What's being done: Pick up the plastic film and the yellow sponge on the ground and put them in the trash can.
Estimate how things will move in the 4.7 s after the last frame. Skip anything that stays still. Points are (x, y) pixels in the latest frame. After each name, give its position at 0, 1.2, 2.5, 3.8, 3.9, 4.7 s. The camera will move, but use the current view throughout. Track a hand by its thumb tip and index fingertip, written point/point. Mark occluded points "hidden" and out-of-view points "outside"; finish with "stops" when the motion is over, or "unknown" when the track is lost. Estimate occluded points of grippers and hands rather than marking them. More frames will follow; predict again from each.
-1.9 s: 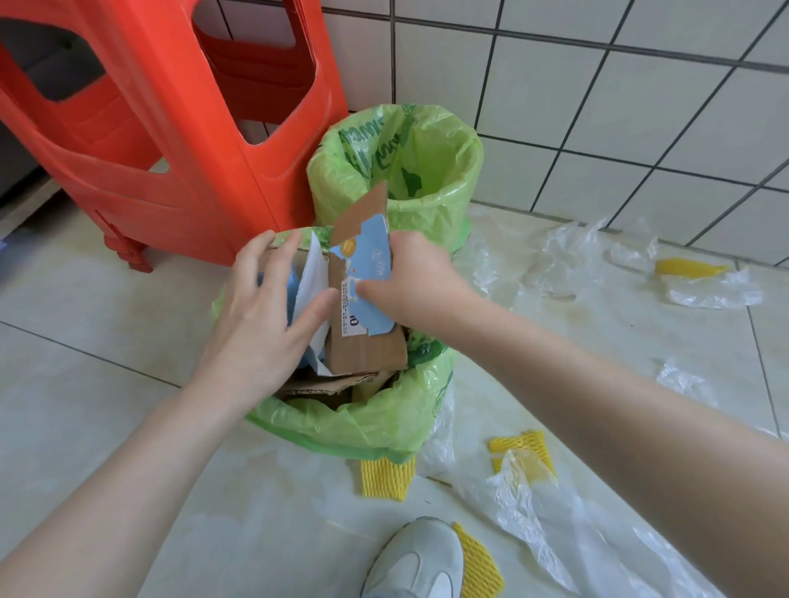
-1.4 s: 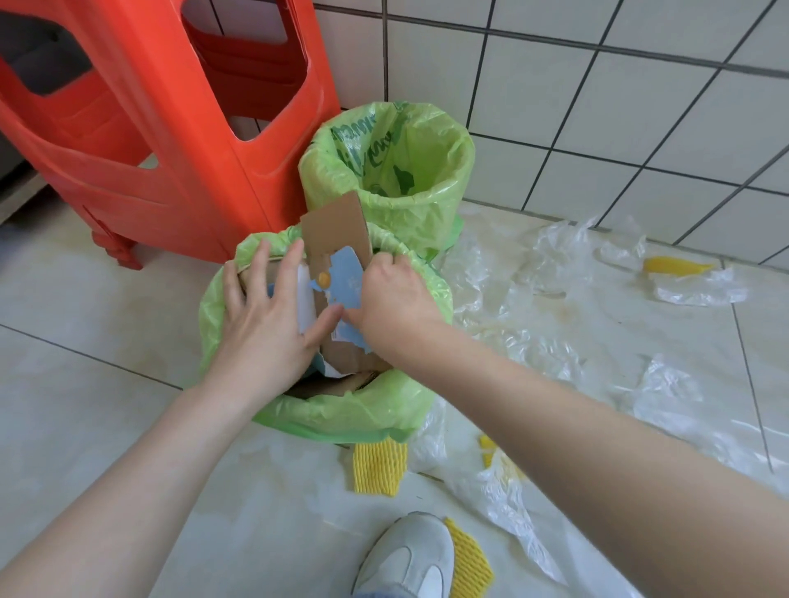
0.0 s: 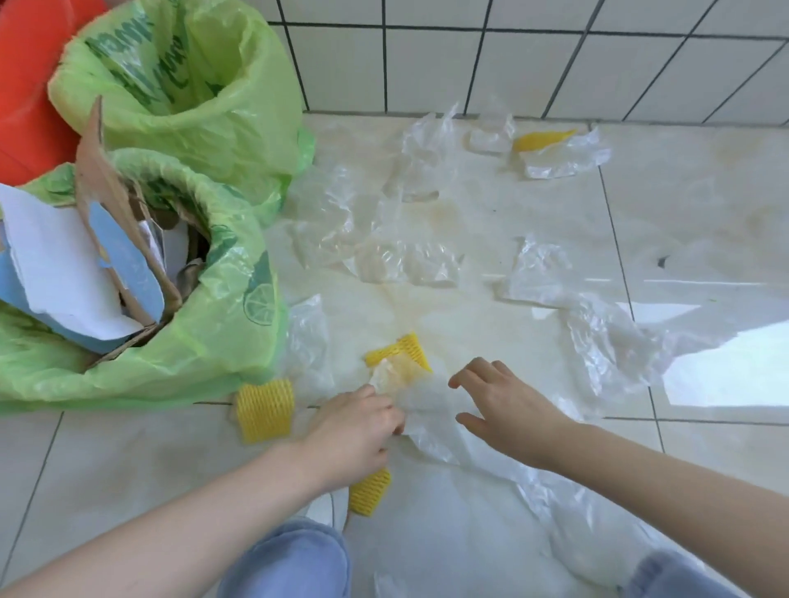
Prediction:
yellow foam nets with plastic scraps: (265, 409) (301, 370) (344, 394) (355, 436) (359, 429) (436, 568)
yellow foam net with clear plastic film: (398, 360) (398, 360) (420, 378) (499, 404) (516, 418) (519, 391)
left hand: (389, 438)/(402, 420) (310, 375)/(306, 347) (353, 396)/(354, 395) (380, 478)/(381, 399) (359, 484)/(382, 406) outside/(442, 589)
right hand: (455, 411)/(448, 377) (457, 358)/(442, 362) (443, 356)/(456, 359) (490, 423)/(504, 403) (516, 437)/(525, 410) (538, 414)/(533, 392)

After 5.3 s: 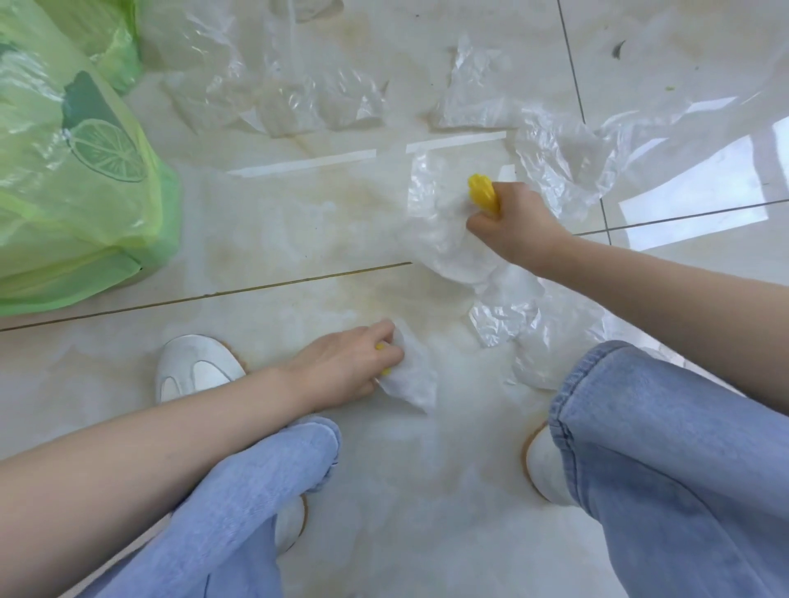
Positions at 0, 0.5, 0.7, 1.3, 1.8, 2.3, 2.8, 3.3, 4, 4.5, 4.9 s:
yellow foam nets with plastic scraps: (387, 360) (383, 315) (396, 335) (389, 293) (366, 221) (430, 205) (390, 188) outside outside outside outside
yellow foam net with clear plastic film: (478, 200) (494, 303) (483, 323) (505, 271) (566, 159) (551, 301) (523, 218) outside outside outside outside
left hand: (370, 370)/(387, 359) (369, 321)/(384, 311) (379, 338)/(398, 326) (369, 302)/(388, 289) (351, 236)/(367, 222) (416, 220)/(430, 209) (379, 208)/(390, 196) outside outside outside outside
right hand: (479, 213)/(486, 220) (512, 317)/(494, 293) (503, 339)/(483, 292) (515, 278)/(519, 258) (551, 187)/(562, 184) (565, 309)/(552, 272) (537, 230)/(536, 219) outside outside outside outside

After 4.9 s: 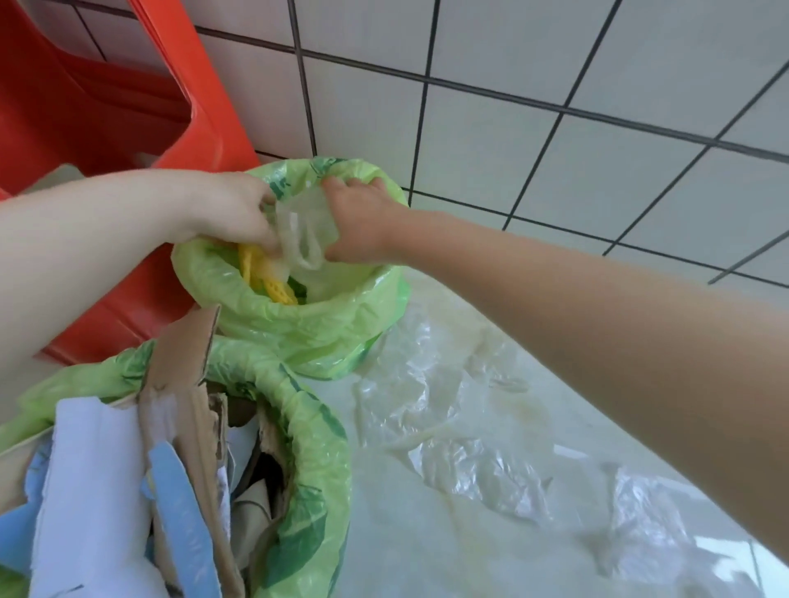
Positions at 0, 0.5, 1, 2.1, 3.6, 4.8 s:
yellow foam net with clear plastic film: (308, 228) (338, 240) stops
crumpled clear plastic film: (478, 475) (478, 475) (478, 475) (521, 511) (463, 461) (434, 377)
yellow foam net with clear plastic film: (659, 360) (659, 360) (659, 360) (659, 360) (659, 360) (631, 386)
left hand: (284, 257)/(283, 211) (312, 255)/(317, 244) (566, 437)/(561, 410) (515, 513)/(548, 525) (464, 468)/(455, 467) (438, 409)/(439, 393)
right hand: (332, 236)/(329, 185) (402, 248)/(386, 231) (667, 491)/(639, 458) outside (644, 514)/(636, 510) (626, 441)/(613, 424)

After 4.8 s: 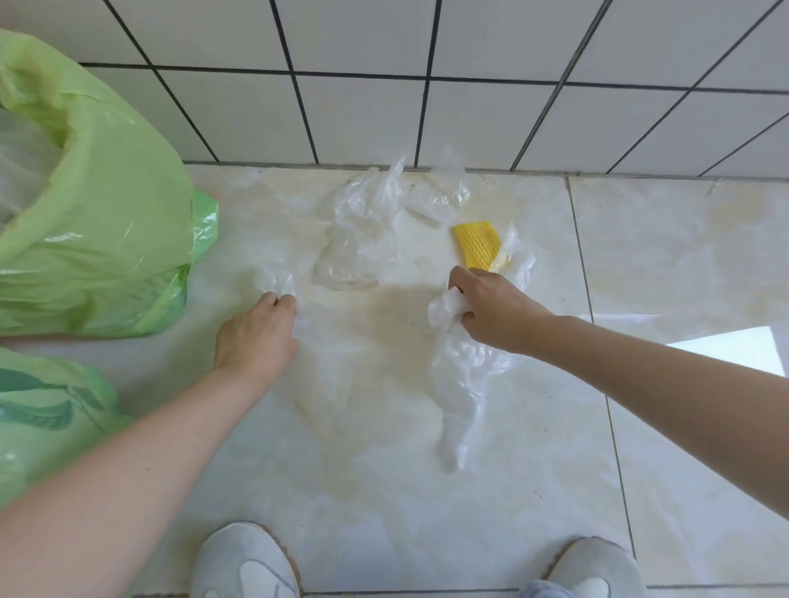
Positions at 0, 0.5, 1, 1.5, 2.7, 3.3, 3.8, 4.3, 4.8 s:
crumpled clear plastic film: (281, 296) (325, 264) (385, 251) (387, 245) (352, 249) (326, 262) (312, 263) (58, 102) outside
yellow foam net with clear plastic film: (478, 249) (489, 228) (500, 224) (492, 221) (428, 236) (405, 251) (390, 229) (251, 111) outside
left hand: (283, 330)/(285, 312) (311, 273)/(316, 275) (384, 287)/(368, 266) (378, 279)/(372, 264) (352, 270)/(345, 259) (322, 279)/(311, 281) (320, 270)/(313, 250) (105, 102)/(99, 61) outside
right hand: (473, 307)/(460, 294) (482, 262)/(486, 267) (488, 266)/(472, 248) (485, 248)/(497, 225) (457, 224)/(436, 214) (439, 235)/(410, 227) (422, 221)/(420, 227) (235, 130)/(218, 122) outside

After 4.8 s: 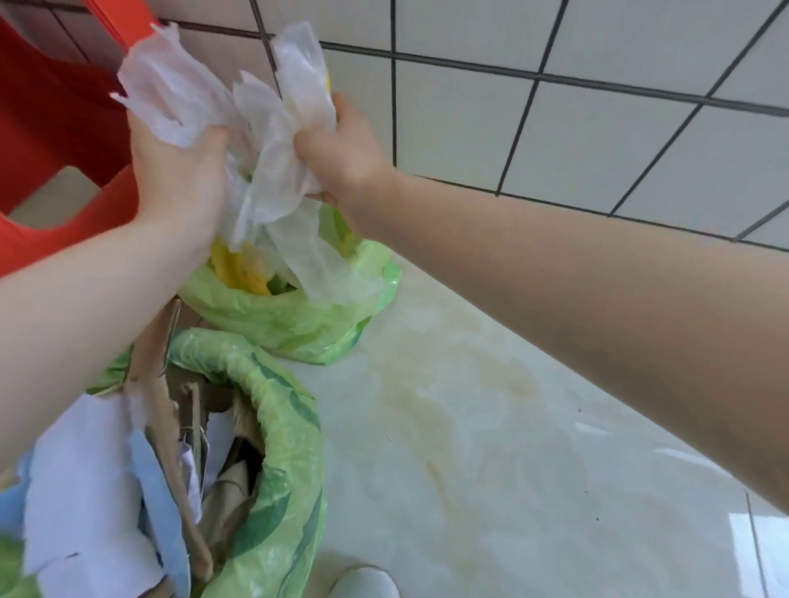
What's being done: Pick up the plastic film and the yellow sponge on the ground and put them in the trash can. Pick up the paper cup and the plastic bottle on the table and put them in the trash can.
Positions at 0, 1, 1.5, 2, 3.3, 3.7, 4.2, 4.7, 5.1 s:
crumpled clear plastic film: (182, 105) (221, 258) (295, 270) (287, 263) hidden hidden hidden hidden hidden
yellow foam net with clear plastic film: (296, 123) (301, 233) (318, 262) (330, 248) hidden hidden hidden hidden hidden
left hand: (217, 136)/(187, 91) (238, 298)/(261, 204) (291, 297)/(294, 245) (286, 266)/(286, 248) unknown
right hand: (308, 147)/(297, 120) (314, 244)/(317, 235) (321, 266)/(322, 257) (332, 230)/(334, 220) unknown

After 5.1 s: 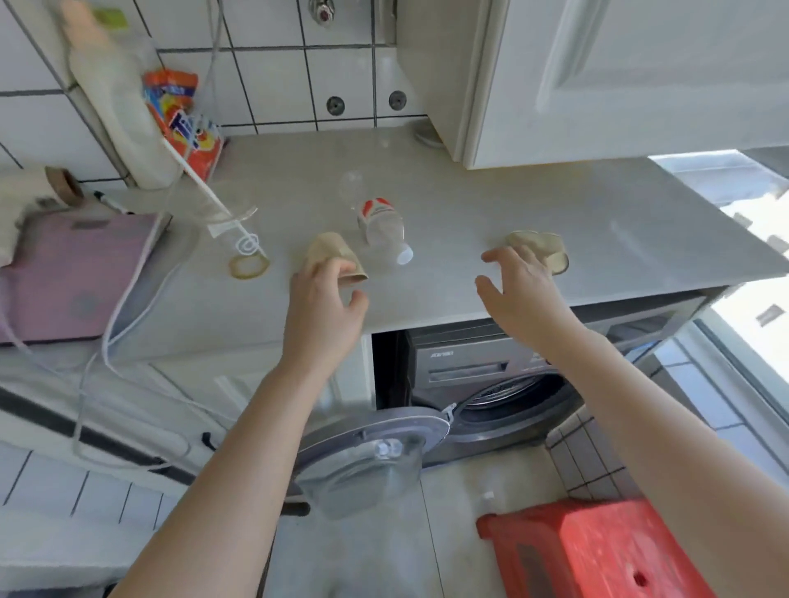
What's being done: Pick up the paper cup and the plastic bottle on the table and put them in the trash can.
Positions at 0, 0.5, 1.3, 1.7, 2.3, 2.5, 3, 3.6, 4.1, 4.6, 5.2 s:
crushed brown paper cup: (333, 256) (346, 257) (346, 276) (415, 327) outside outside outside outside outside outside hidden
crushed brown paper cup: (539, 250) (524, 246) (473, 285) (504, 366) outside outside outside outside outside outside hidden
left hand: (354, 291)/(353, 267) (368, 267)/(335, 227) (369, 298)/(342, 243) (434, 365)/(421, 291) outside outside outside outside outside outside outside
right hand: (482, 276)/(486, 253) (510, 271)/(525, 243) (474, 301)/(475, 272) (499, 383)/(514, 357) outside outside outside outside outside outside outside

